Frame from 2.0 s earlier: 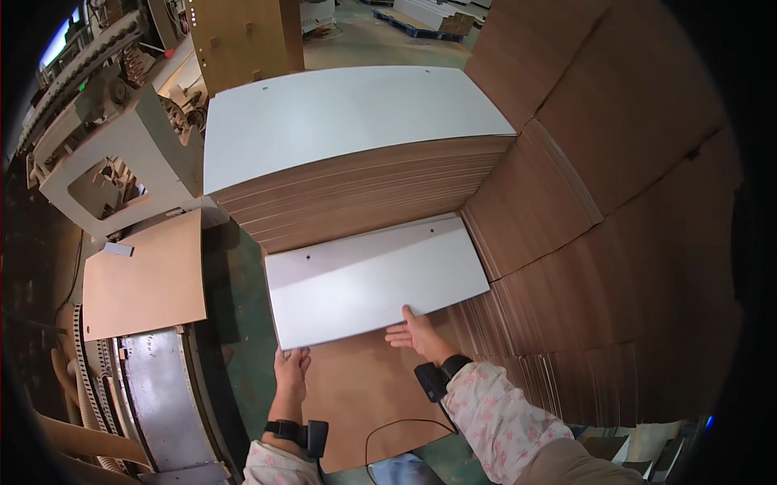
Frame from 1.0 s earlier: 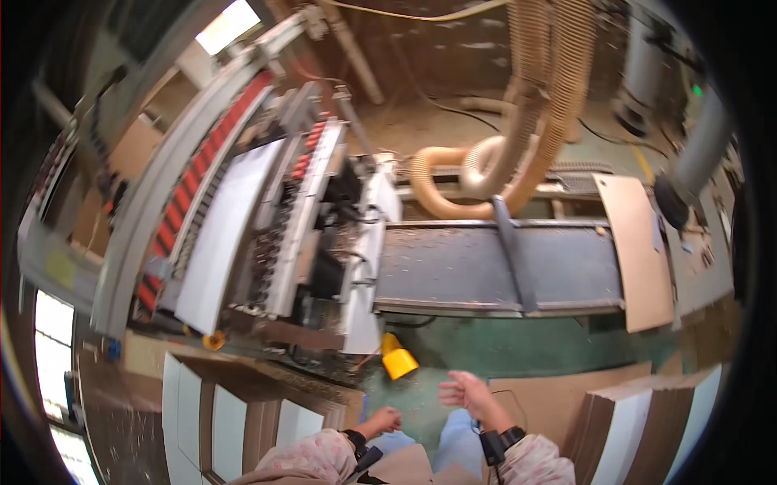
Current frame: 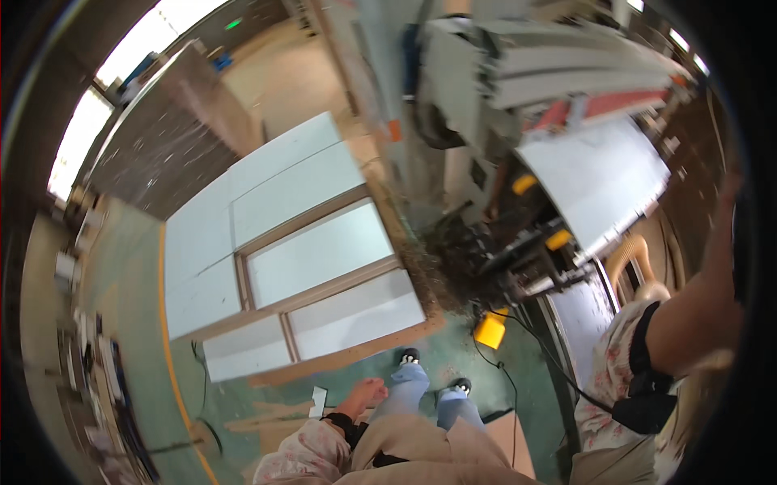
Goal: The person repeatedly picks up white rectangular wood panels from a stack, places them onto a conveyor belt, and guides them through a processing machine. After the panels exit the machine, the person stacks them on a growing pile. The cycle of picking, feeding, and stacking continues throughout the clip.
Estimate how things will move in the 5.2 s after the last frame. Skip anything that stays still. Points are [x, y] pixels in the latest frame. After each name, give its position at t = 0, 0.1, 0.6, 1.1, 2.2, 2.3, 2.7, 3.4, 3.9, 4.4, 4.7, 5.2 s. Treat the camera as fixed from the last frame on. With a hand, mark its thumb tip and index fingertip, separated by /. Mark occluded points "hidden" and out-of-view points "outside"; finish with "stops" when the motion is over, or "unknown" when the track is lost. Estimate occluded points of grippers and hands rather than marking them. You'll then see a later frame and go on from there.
white rectangular wood panel: [318, 255] [318, 255] [319, 258] [323, 261] [498, 279] [533, 276] [594, 218] [610, 162] [609, 161] [607, 158] [602, 164] [602, 165]
left hand: [380, 381]/[383, 385] [367, 385]/[371, 388] [279, 308]/[287, 311] [282, 310]/[289, 312] [429, 275]/[425, 269] [451, 273]/[443, 265] [514, 259]/[492, 253] [548, 209]/[537, 208] [539, 197]/[539, 197] [533, 201]/[532, 201] [472, 258]/[477, 270] [491, 272]/[491, 280]

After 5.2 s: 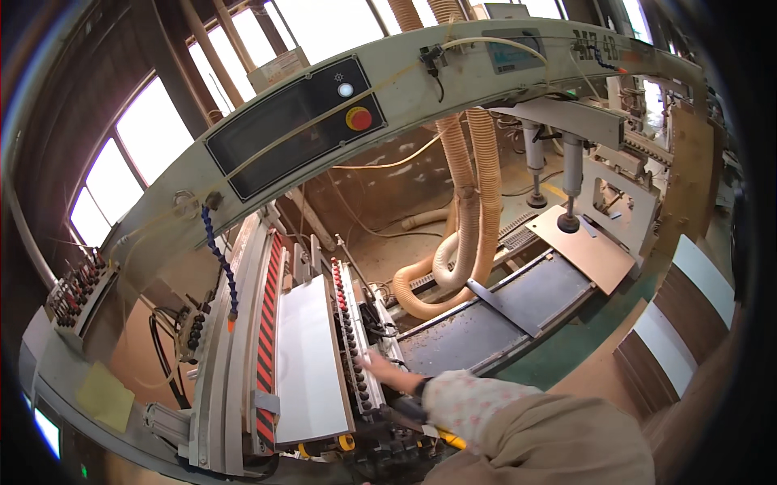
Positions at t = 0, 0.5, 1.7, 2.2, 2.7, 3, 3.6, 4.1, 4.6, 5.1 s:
white rectangular wood panel: hidden hidden hidden [327, 337] [397, 317] [530, 330] [660, 330] [675, 343] [674, 332] [658, 320]
white rectangular wood panel: [310, 360] [304, 350] [301, 355] [275, 342] [300, 315] hidden hidden hidden hidden [323, 365]
left hand: outside [346, 390]/[328, 386] [331, 363]/[312, 341] [288, 347]/[281, 322] [314, 359]/[306, 334] [341, 367]/[331, 336] [600, 338]/[598, 339] [626, 335]/[624, 332] [616, 350]/[607, 346] [503, 456]/[501, 453]
right hand: [361, 359]/[368, 350] [503, 341]/[499, 348] [413, 377]/[410, 383] [322, 330]/[325, 345] [402, 349]/[398, 350] [528, 358]/[524, 356] [645, 367]/[644, 366] [663, 367]/[654, 371] [666, 371]/[656, 381] [558, 408]/[546, 416]

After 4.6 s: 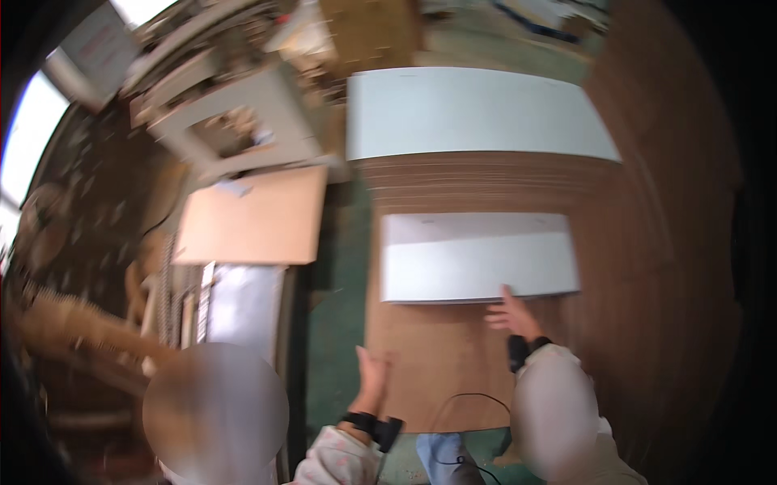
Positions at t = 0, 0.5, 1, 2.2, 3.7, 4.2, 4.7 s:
white rectangular wood panel: [480, 257] [441, 339] stops
left hand: [390, 350]/[372, 345] outside outside outside unknown
right hand: [511, 292]/[502, 301] outside outside outside unknown

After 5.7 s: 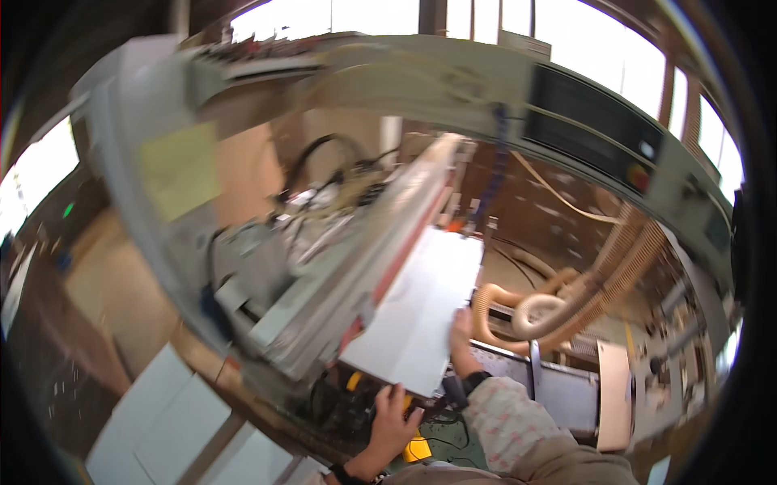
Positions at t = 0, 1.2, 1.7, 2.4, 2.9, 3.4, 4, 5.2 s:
white rectangular wood panel: hidden hidden hidden [407, 301] [474, 342] [558, 451] outside hidden
white rectangular wood panel: [419, 309] [432, 300] [432, 292] [428, 274] [437, 282] hidden hidden [427, 304]
left hand: [421, 411]/[400, 387] [402, 392]/[380, 382] [441, 326]/[426, 322] [425, 283]/[419, 282] [433, 308]/[422, 306] [419, 311]/[404, 307] [517, 445]/[507, 446] outside
right hand: [452, 315]/[459, 309] [530, 391]/[520, 392] [480, 391]/[465, 393] [428, 297]/[417, 306] [496, 358]/[485, 354] [553, 473]/[551, 470] outside [513, 457]/[503, 459]

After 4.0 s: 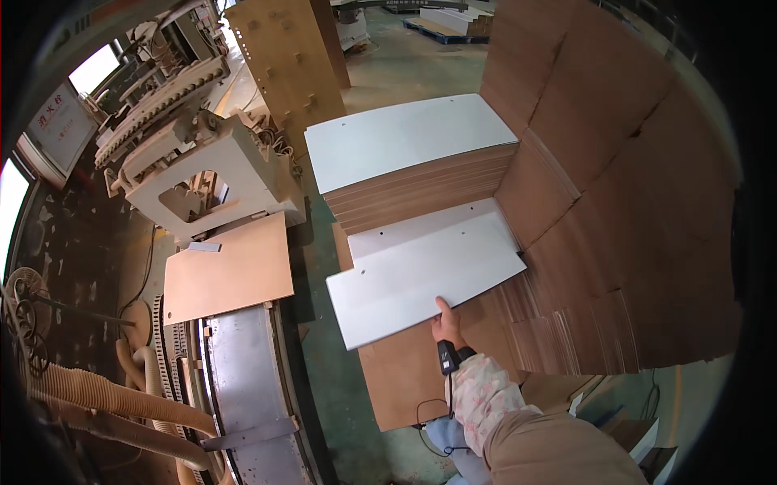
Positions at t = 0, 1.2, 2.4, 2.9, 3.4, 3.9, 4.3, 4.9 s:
white rectangular wood panel: hidden hidden [614, 468] [620, 462] [624, 457] outside outside hidden
left hand: outside outside [646, 405]/[651, 394] [653, 415]/[652, 406] [659, 399]/[658, 387] [654, 413]/[647, 401] unknown
right hand: [438, 297]/[441, 293] outside [589, 476]/[577, 478] [595, 473]/[587, 476] [590, 484]/[581, 484] outside unknown

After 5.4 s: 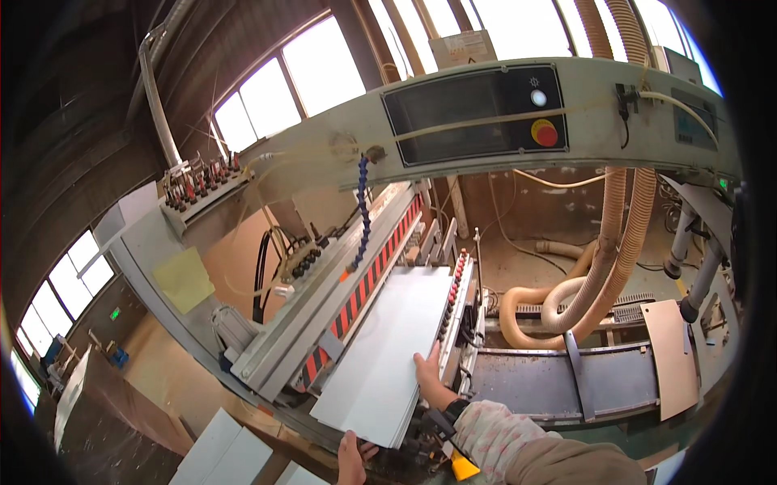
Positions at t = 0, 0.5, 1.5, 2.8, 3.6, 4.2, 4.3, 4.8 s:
white rectangular wood panel: [388, 354] [384, 347] [392, 344] [392, 338] [393, 330] [384, 326] [384, 326] [392, 320]
left hand: [351, 434]/[359, 434] [340, 408]/[351, 410] [359, 403]/[364, 404] [360, 402]/[366, 399] [398, 402]/[393, 392] [402, 364]/[390, 363] [404, 364]/[392, 363] [414, 350]/[393, 343]
right hand: [415, 355]/[435, 342] [415, 340]/[433, 341] [437, 331]/[436, 326] [439, 322]/[440, 320] [536, 392]/[532, 397] [594, 413]/[586, 415] [599, 412]/[591, 414] [574, 403]/[566, 404]

